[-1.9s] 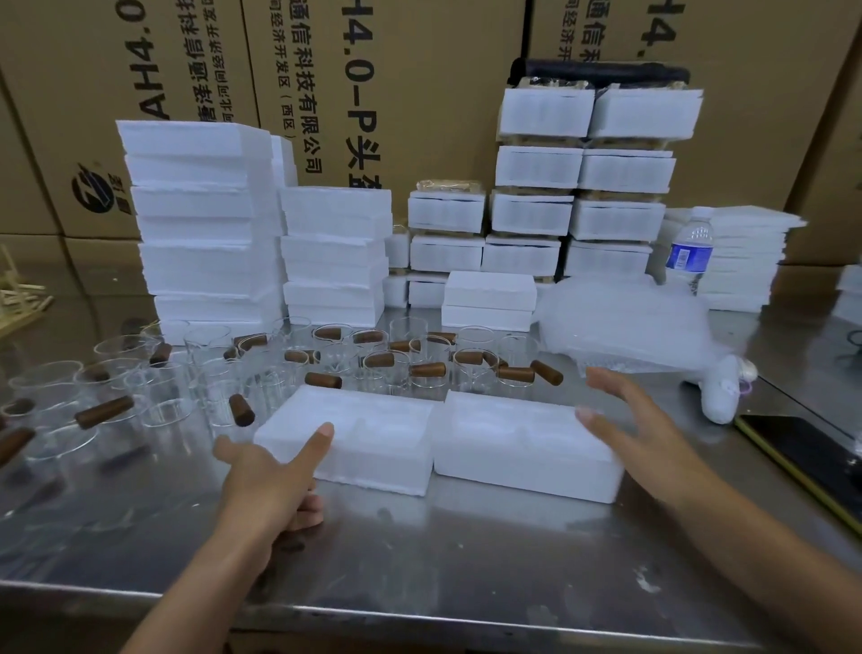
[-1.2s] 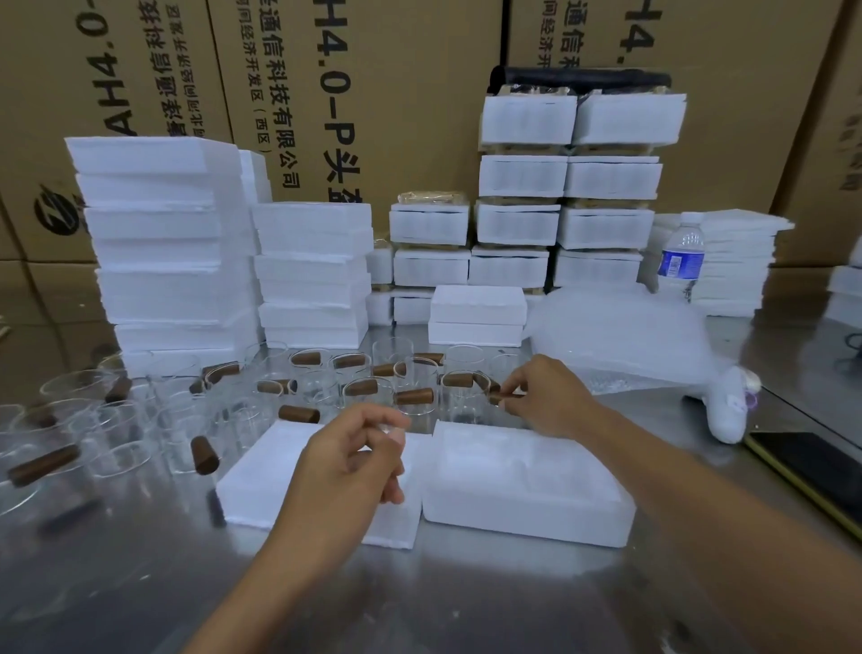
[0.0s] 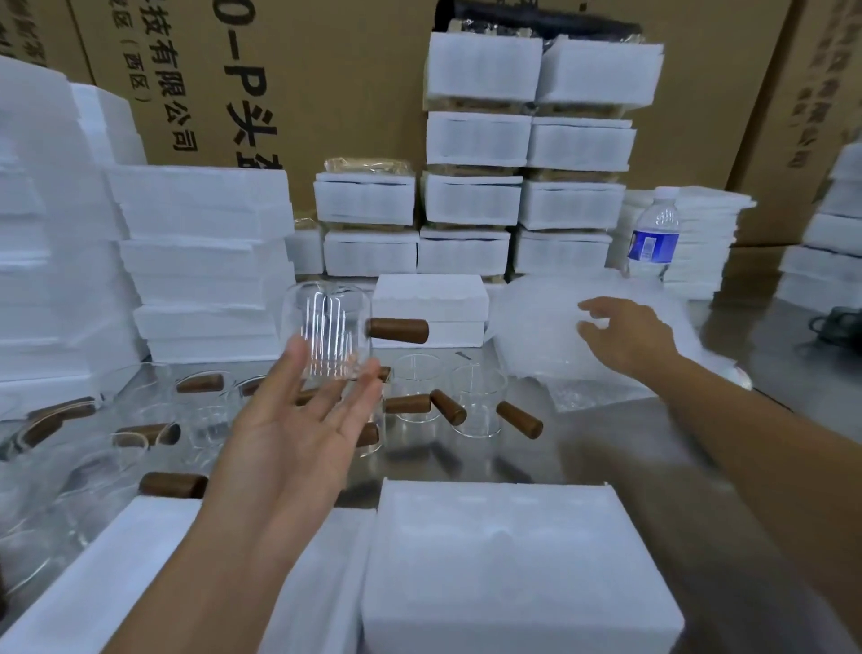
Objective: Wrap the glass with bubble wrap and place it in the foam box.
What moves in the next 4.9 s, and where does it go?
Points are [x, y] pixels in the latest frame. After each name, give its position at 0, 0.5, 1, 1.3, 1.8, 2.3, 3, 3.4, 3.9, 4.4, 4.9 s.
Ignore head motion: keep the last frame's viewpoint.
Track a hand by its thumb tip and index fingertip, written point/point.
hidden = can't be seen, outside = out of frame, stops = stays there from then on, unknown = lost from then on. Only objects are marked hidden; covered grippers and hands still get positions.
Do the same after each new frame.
glass cup with wooden handle: [330, 328] [328, 324] [216, 252] [256, 270] [455, 381] [517, 334] [576, 284] [525, 331] [501, 375] [477, 365] [454, 364]
bubble wrap sheet: [593, 330] [586, 321] [398, 353] [380, 450] [370, 453] [397, 440] [392, 434] [397, 383] [416, 400] [405, 404] [404, 443]
left hand: [311, 339]/[331, 331] [311, 336]/[336, 331] [163, 278]/[257, 264] [214, 290]/[282, 277] [456, 398]/[431, 342] [481, 475]/[461, 451] [427, 433]/[431, 449] [400, 384]/[396, 389] [416, 398]/[399, 390] [443, 387]/[425, 404] [442, 418]/[428, 421]
right hand: [580, 317]/[579, 305] [578, 328]/[583, 338] [459, 374]/[455, 382] [428, 442]/[421, 440] [484, 415]/[468, 409] [552, 368]/[546, 361] [571, 343]/[544, 348] [557, 366]/[539, 361] [556, 384]/[537, 380] [516, 400]/[508, 410] [501, 406]/[490, 414]

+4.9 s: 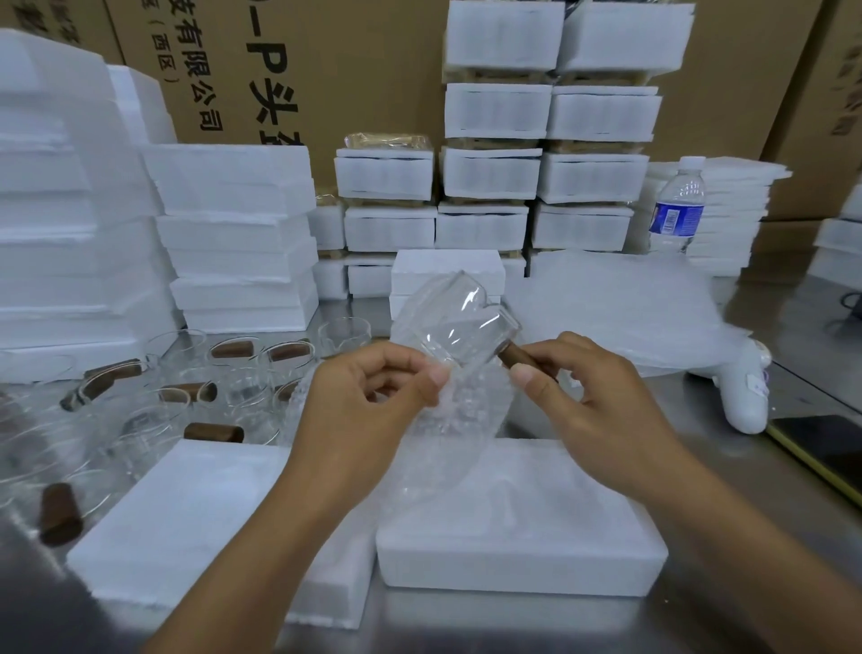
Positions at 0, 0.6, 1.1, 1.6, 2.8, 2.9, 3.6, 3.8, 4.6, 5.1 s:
glass cup with wooden handle: [465, 324] [452, 357] [461, 334] [467, 314] [377, 343] [374, 342] [441, 378] [419, 369] [443, 370] [443, 376]
bubble wrap sheet: [418, 391] [387, 362] [428, 327] [458, 324] [442, 336] [440, 335] [509, 352] [487, 328] [483, 317] [481, 315]
left hand: [452, 371]/[441, 376] [462, 345]/[446, 356] [529, 434]/[522, 434] [419, 343]/[322, 244] [383, 331]/[405, 307] [375, 326]/[405, 302] [467, 393]/[472, 339] [459, 369]/[430, 310] [428, 357]/[436, 332] [457, 373]/[436, 302]
right hand: [510, 367]/[500, 375] [520, 386]/[513, 379] [492, 365]/[487, 410] [521, 396]/[544, 414] [612, 319]/[515, 305] [507, 430]/[485, 347] [638, 281]/[617, 269] [612, 273]/[620, 232] [537, 351]/[506, 355] [533, 351]/[498, 357]

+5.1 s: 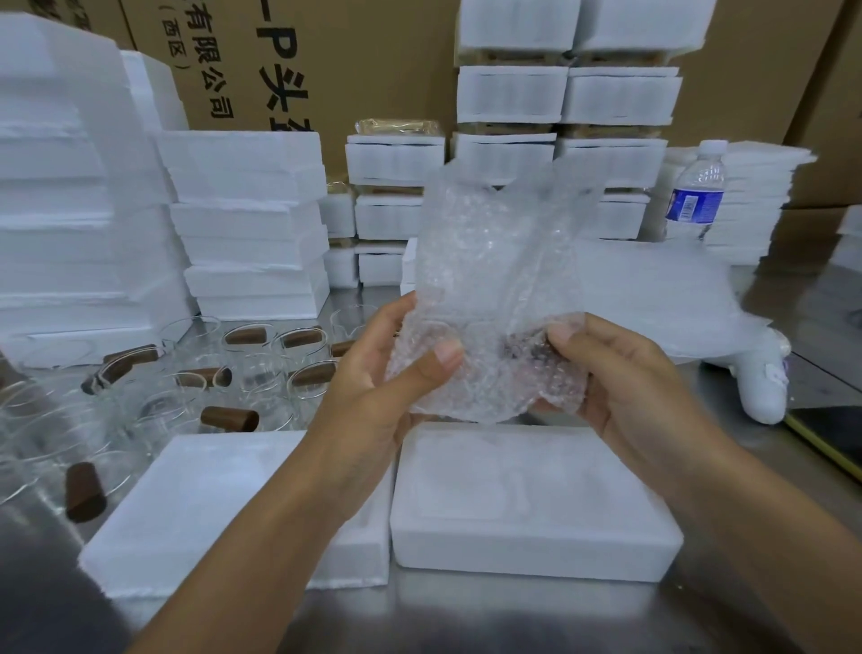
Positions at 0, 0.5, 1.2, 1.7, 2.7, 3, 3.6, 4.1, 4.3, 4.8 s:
glass cup with wooden handle: [458, 361] [476, 392] [485, 395] [476, 388] [485, 400] [484, 405] [471, 439] [464, 456] stops
bubble wrap sheet: [498, 299] [523, 343] [501, 355] [491, 361] [491, 392] [506, 393] [498, 435] [489, 454] stops
left hand: [474, 358]/[451, 287] [493, 404]/[493, 351] [535, 413]/[516, 307] [515, 404]/[515, 335] [552, 440]/[518, 314] [537, 432]/[504, 388] [502, 475]/[478, 438] [476, 506]/[472, 446] [474, 504]/[473, 443] [449, 575]/[457, 408]
right hand: [550, 336]/[513, 343] [574, 313]/[561, 313] [508, 353]/[539, 415] [520, 366]/[515, 347] [521, 365]/[527, 448] [569, 311]/[534, 336] [568, 448]/[553, 430] [546, 441]/[546, 451] [549, 387]/[552, 407] [549, 360]/[556, 383]

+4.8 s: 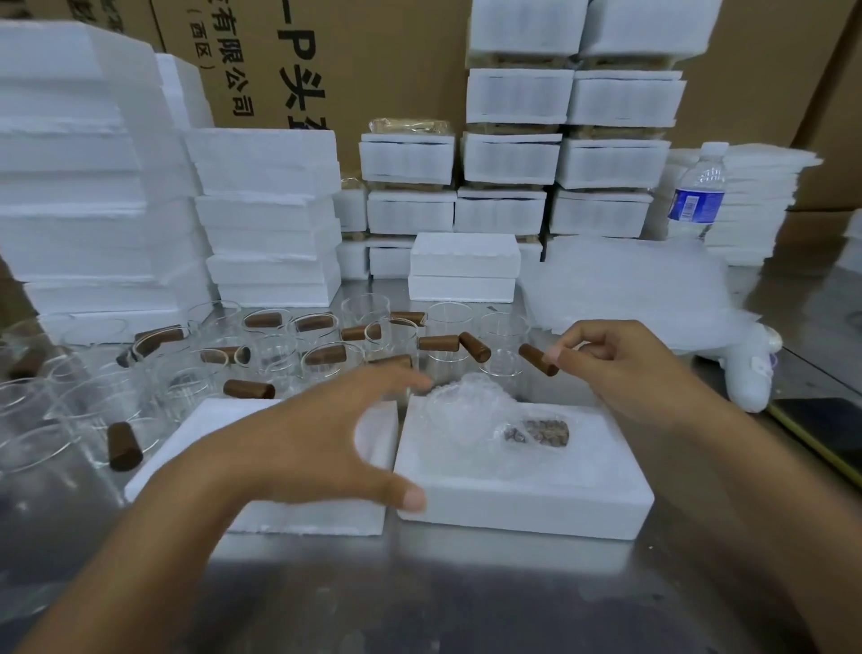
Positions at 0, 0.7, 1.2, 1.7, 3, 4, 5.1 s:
white foam box lid: [269, 465] [402, 174] [527, 291] [531, 390] [525, 416] [501, 308] [455, 274]
white foam box base: [521, 469] [521, 469] [521, 469] [521, 469] [521, 500] [503, 385] [454, 351]
left hand: [438, 517]/[452, 380] [549, 334]/[403, 109] [489, 326]/[386, 222] [430, 345]/[423, 332] [435, 449]/[432, 349] [463, 403]/[372, 260] [386, 344]/[341, 239]
right hand: [541, 344]/[546, 366] [560, 298]/[550, 316] [671, 239]/[583, 263] [620, 356]/[572, 360] [578, 381]/[564, 383] [641, 272]/[546, 315] [555, 252]/[513, 269]

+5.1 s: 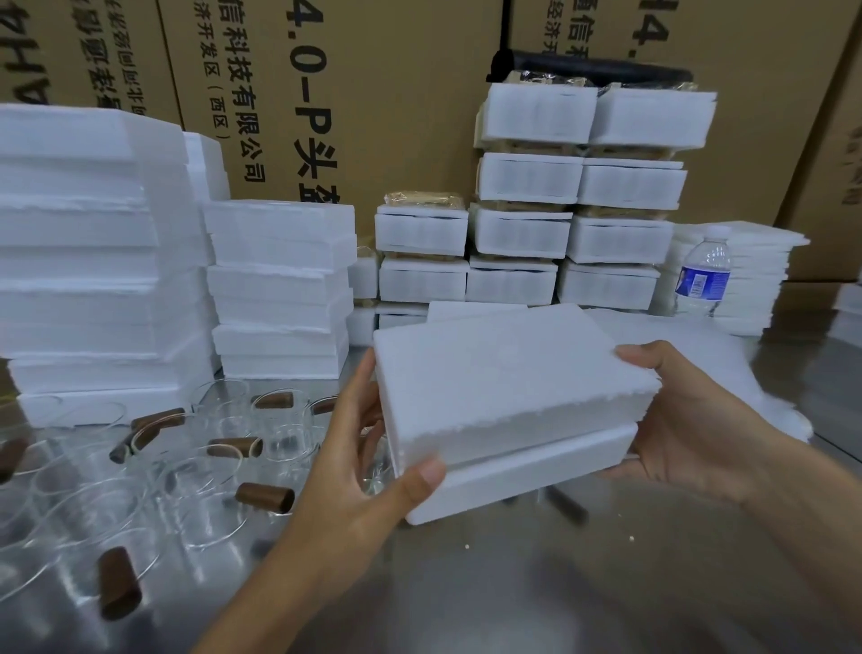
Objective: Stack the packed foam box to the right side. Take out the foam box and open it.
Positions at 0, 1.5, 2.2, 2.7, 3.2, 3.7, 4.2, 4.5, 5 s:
white foam box lid: [512, 382] hidden [492, 274] stops
white foam box base: [519, 472] hidden [490, 312] stops
white foam box lid: [280, 220] [280, 220] hidden hidden hidden [544, 527] [519, 532] [202, 599] [224, 611]
white foam box base: [283, 252] [283, 252] hidden hidden hidden [564, 622] [552, 641] [573, 618] [568, 620]

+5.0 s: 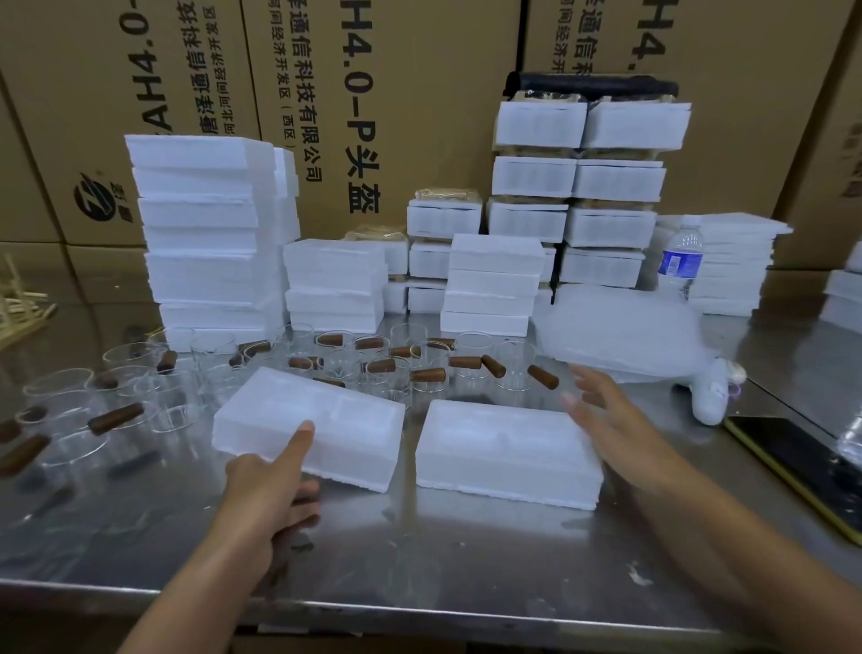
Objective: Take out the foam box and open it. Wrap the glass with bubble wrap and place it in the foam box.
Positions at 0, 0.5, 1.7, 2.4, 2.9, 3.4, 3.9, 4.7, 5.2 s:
glass cup with wooden handle: [512, 365] [513, 363] [459, 334] [437, 327] [439, 326] [430, 308] [451, 323] [569, 305] [575, 299]
bubble wrap sheet: hidden hidden [599, 312] [615, 330] [613, 328] [504, 304] [485, 376] [493, 388] [492, 400]
left hand: [311, 418]/[302, 450] [251, 407]/[220, 402] [458, 313]/[470, 315] [434, 302]/[445, 305] [435, 301]/[445, 303] [421, 281]/[439, 284] [465, 306]/[455, 297] [532, 370]/[532, 368] [531, 390]/[518, 411]
right hand: [555, 396]/[560, 359] [544, 378]/[549, 388] [534, 314]/[532, 327] [582, 339]/[588, 337] [592, 341]/[592, 344] [503, 347]/[507, 347] [521, 337]/[528, 314] [591, 334]/[574, 336] [593, 331]/[576, 338]

